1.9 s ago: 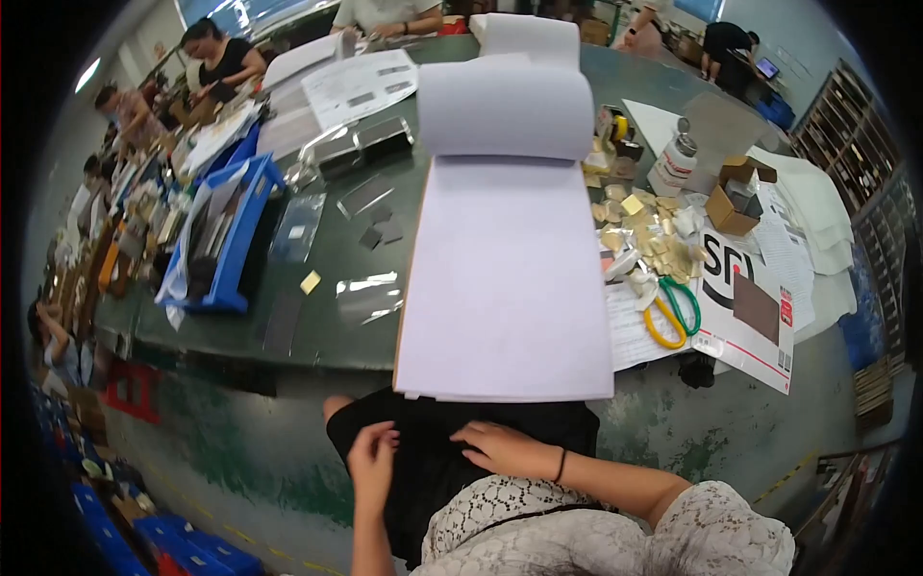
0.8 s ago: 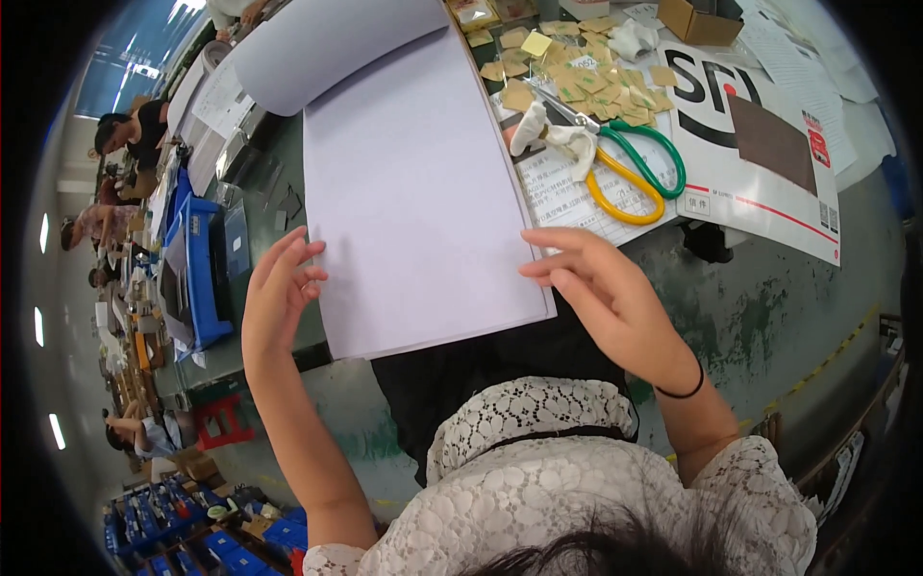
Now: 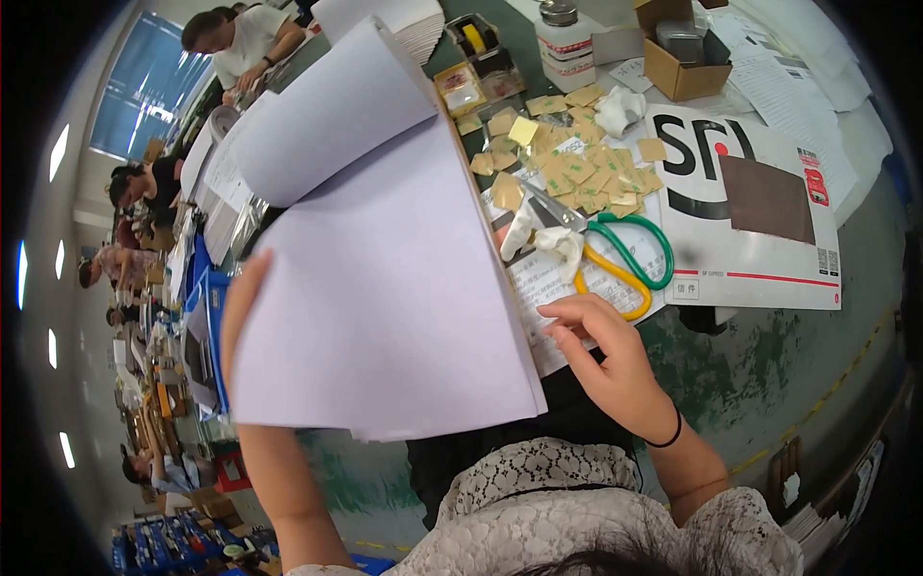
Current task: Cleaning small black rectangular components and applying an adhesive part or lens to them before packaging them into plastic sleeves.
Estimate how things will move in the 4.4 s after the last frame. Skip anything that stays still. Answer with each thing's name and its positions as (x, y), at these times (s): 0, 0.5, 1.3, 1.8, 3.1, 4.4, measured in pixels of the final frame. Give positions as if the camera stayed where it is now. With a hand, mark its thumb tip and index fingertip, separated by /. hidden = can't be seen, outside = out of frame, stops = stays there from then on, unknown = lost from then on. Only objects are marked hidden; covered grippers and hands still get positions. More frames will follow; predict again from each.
blank white paper sheet: (382, 295) (327, 106) (334, 111) stops
white paper sheet with black cards: hidden (409, 286) (405, 285) (392, 273) (435, 272) (435, 272)
left hand: (257, 262)/(263, 255) (260, 115)/(259, 104) (448, 406)/(439, 393) (440, 429)/(419, 415) (390, 414)/(357, 364) (406, 429)/(386, 380)
right hand: (560, 335)/(545, 313) (547, 356)/(534, 336) (531, 443)/(515, 404) (550, 423)/(543, 385) (413, 423)/(368, 381) (444, 345)/(434, 328)

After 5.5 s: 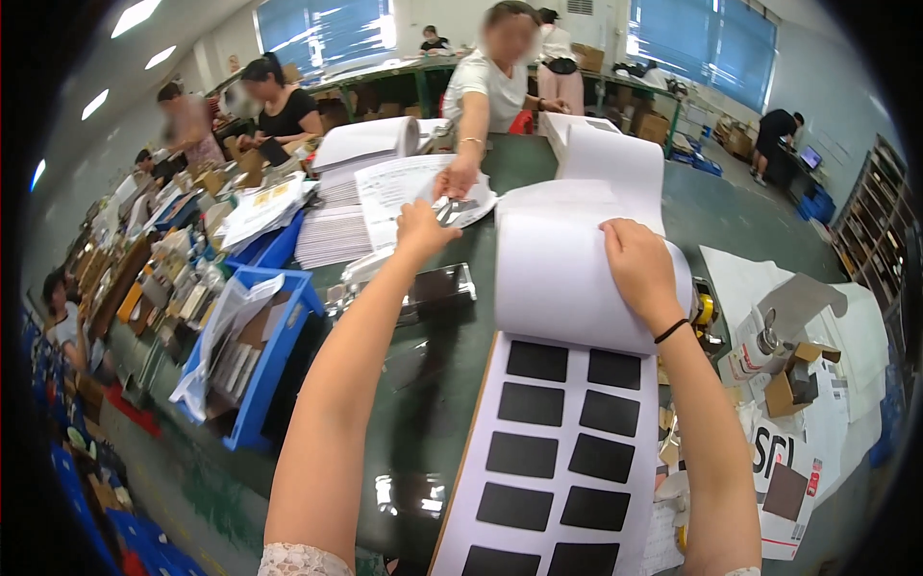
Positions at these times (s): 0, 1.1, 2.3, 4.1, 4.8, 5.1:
black rectangular card: (447, 209) (489, 489) (618, 534) (630, 530) (571, 563) (561, 574)
clear plastic sleeve: (447, 209) (492, 486) (607, 532) (503, 558) (518, 561) (548, 575)
left hand: (456, 233)/(422, 210) (488, 519)/(545, 508) (576, 539)/(580, 515) (490, 563)/(503, 563) (503, 574)/(517, 573) outside
right hand: (610, 228)/(612, 235) (517, 569)/(532, 531) (659, 561)/(650, 532) (663, 565)/(658, 520) outside/(577, 575) outside

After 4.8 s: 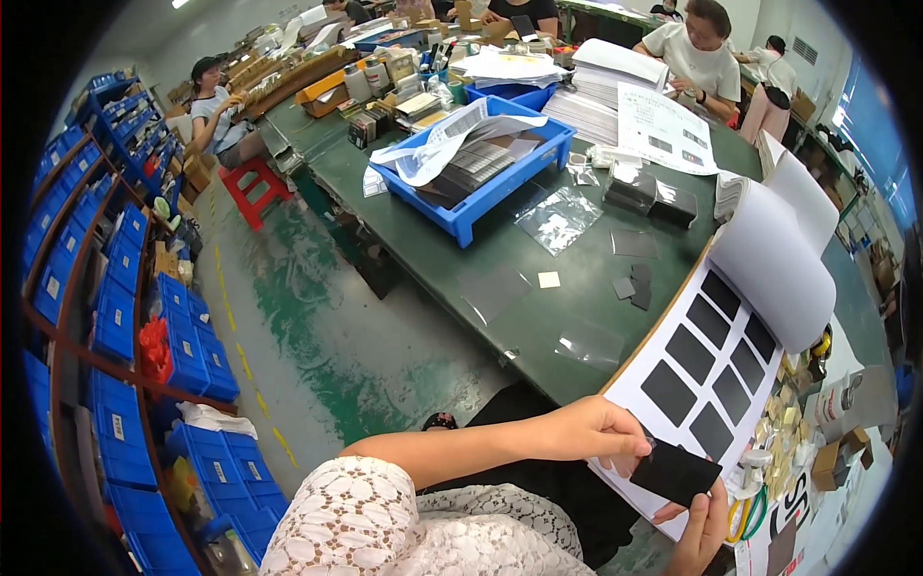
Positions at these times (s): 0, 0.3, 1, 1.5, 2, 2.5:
black rectangular card: (676, 474) (659, 484) (630, 503) (624, 230) (649, 248) (649, 248)
clear plastic sleeve: (635, 454) (649, 479) (626, 504) (624, 230) (649, 248) (649, 248)
left hand: (643, 448)/(640, 460) (633, 459)/(626, 471) (628, 494)/(628, 494) (642, 220)/(637, 211) (520, 482)/(518, 482) (508, 414)/(513, 400)
right hand: (704, 491)/(689, 480) (679, 501)/(671, 483) (658, 521)/(669, 483) (585, 549)/(595, 518) (613, 512)/(626, 502) (542, 512)/(545, 512)

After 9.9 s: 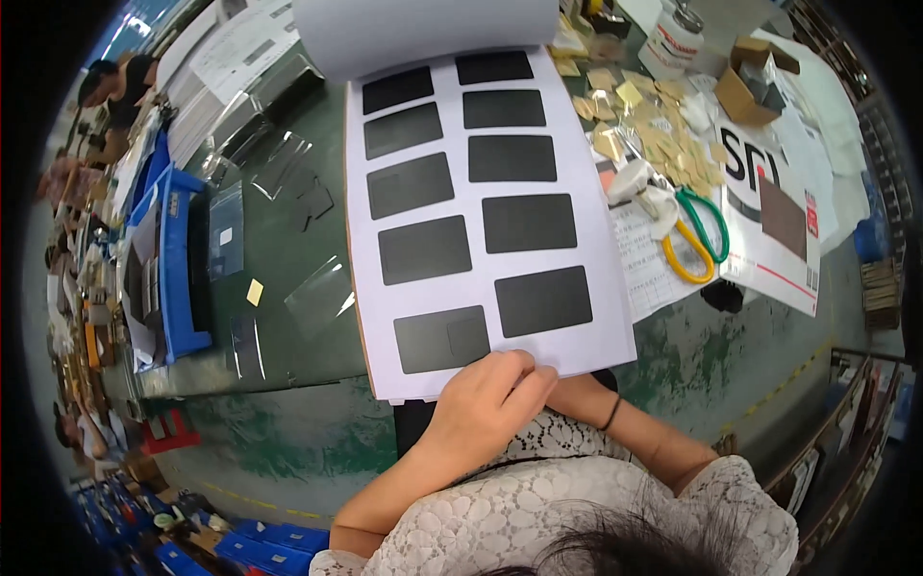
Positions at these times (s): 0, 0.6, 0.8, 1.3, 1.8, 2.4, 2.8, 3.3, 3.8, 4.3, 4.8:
black rectangular card: (441, 338) (449, 347) (450, 348) (403, 334) (439, 344) (466, 345) stops
small black adhesive square: (302, 225) (302, 225) (302, 225) (302, 225) (302, 225) (302, 225) (303, 223) (455, 362) (479, 361) (468, 358) (454, 344)
left hand: (543, 388)/(547, 375) (446, 379)/(427, 314) (444, 380)/(431, 314) (399, 375)/(378, 292) (378, 328)/(458, 316) (401, 324)/(374, 271) (316, 232)/(291, 222) (439, 380)/(476, 334) (466, 387)/(491, 332) (450, 375)/(463, 326) (469, 368)/(448, 302)

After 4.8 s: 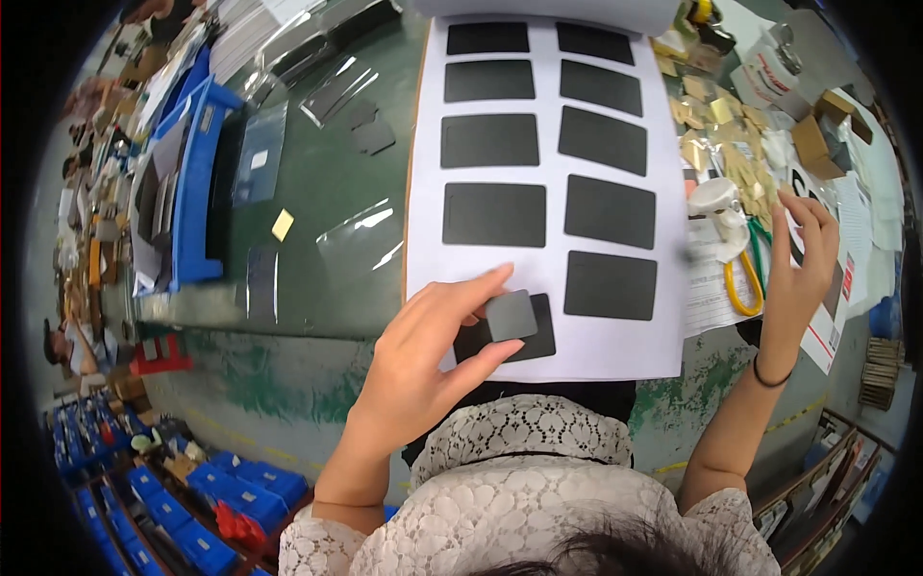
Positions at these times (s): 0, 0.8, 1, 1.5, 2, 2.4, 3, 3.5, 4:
small black adhesive square: (509, 315) (542, 325) (530, 330) (530, 328) (530, 327) (528, 328) (527, 328) (525, 328) hidden
left hand: (512, 344)/(509, 268) (501, 370)/(487, 281) (498, 369)/(487, 286) (497, 368)/(488, 287) (499, 370)/(489, 286) (499, 370)/(489, 290) (499, 370)/(500, 317) (496, 373)/(507, 336) (493, 368)/(508, 339)
right hand: (765, 212)/(772, 200) (565, 349)/(567, 308) (559, 350)/(558, 312) (556, 348)/(552, 310) (557, 348)/(553, 309) (556, 350)/(552, 311) (555, 348)/(553, 311) (553, 350)/(554, 314) (577, 365)/(566, 326)

